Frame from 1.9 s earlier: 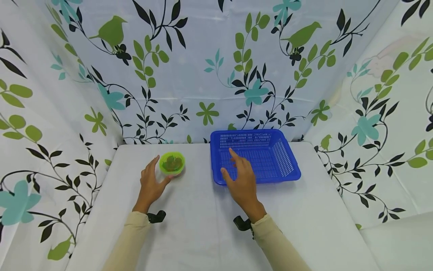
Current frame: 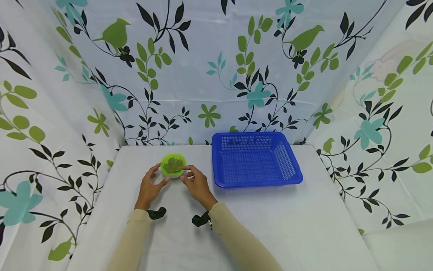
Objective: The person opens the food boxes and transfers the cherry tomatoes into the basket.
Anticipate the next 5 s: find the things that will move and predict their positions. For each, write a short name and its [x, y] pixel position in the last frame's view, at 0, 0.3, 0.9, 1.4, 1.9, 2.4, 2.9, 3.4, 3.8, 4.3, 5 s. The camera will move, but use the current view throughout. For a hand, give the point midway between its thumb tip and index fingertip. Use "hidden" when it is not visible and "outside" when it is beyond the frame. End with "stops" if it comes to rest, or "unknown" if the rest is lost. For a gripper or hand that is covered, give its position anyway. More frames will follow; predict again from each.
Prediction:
green plastic lid: [173, 164] [174, 165] [173, 165] [173, 164] [182, 163] [189, 169] [189, 180] [189, 193] [189, 196] stops
right hand: [178, 172] [176, 172] [175, 172] [176, 172] [185, 173] [192, 179] [194, 189] [194, 199] [193, 202] [192, 204] [185, 190]

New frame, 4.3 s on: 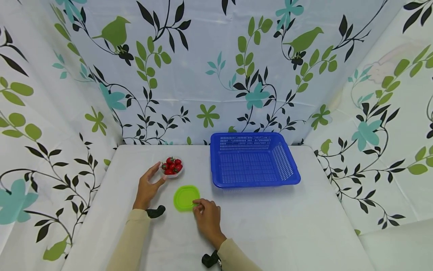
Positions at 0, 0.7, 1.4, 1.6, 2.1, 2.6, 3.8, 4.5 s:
right hand: [190, 204] [183, 190] [178, 173] [177, 169] [176, 167] [175, 167] [176, 162] [180, 152]

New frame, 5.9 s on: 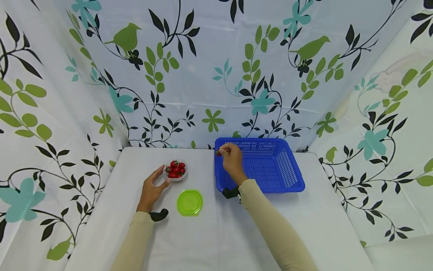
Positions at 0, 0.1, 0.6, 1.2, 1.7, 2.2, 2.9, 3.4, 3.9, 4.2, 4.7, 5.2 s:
red cherry tomato: [219, 153] [221, 154] [227, 156] [228, 162] [227, 168] [226, 173] stops
right hand: [217, 149] [219, 150] [226, 153] [226, 159] [226, 165] [224, 159] [200, 157] [184, 161] [176, 165] [173, 164] [169, 166] [168, 166]

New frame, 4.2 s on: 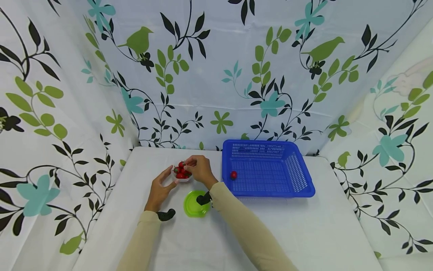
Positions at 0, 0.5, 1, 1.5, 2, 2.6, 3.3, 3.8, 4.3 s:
red cherry tomato: [177, 170] [177, 170] [176, 170] [177, 170] [179, 168] [187, 164] [205, 151] [219, 149] [231, 153]
right hand: [181, 165] [177, 166] [176, 167] [174, 167] [176, 165] [185, 158] [202, 148] [217, 146] [229, 150]

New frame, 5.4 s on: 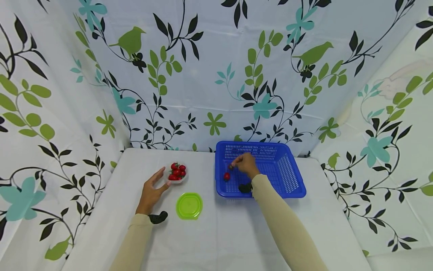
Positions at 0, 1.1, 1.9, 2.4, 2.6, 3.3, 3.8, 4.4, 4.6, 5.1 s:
right hand: [230, 165] [221, 159] [194, 156] [184, 160] [181, 163] [174, 172] [172, 175] [168, 174] stops

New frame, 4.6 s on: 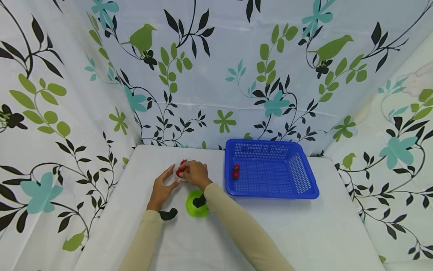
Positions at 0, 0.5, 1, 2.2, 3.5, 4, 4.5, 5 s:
red cherry tomato: [181, 170] [182, 169] [182, 169] [189, 159] [218, 150] [229, 152] [237, 156] [241, 163]
right hand: [177, 171] [177, 170] [176, 171] [186, 159] [214, 150] [226, 151] [234, 156] [237, 162]

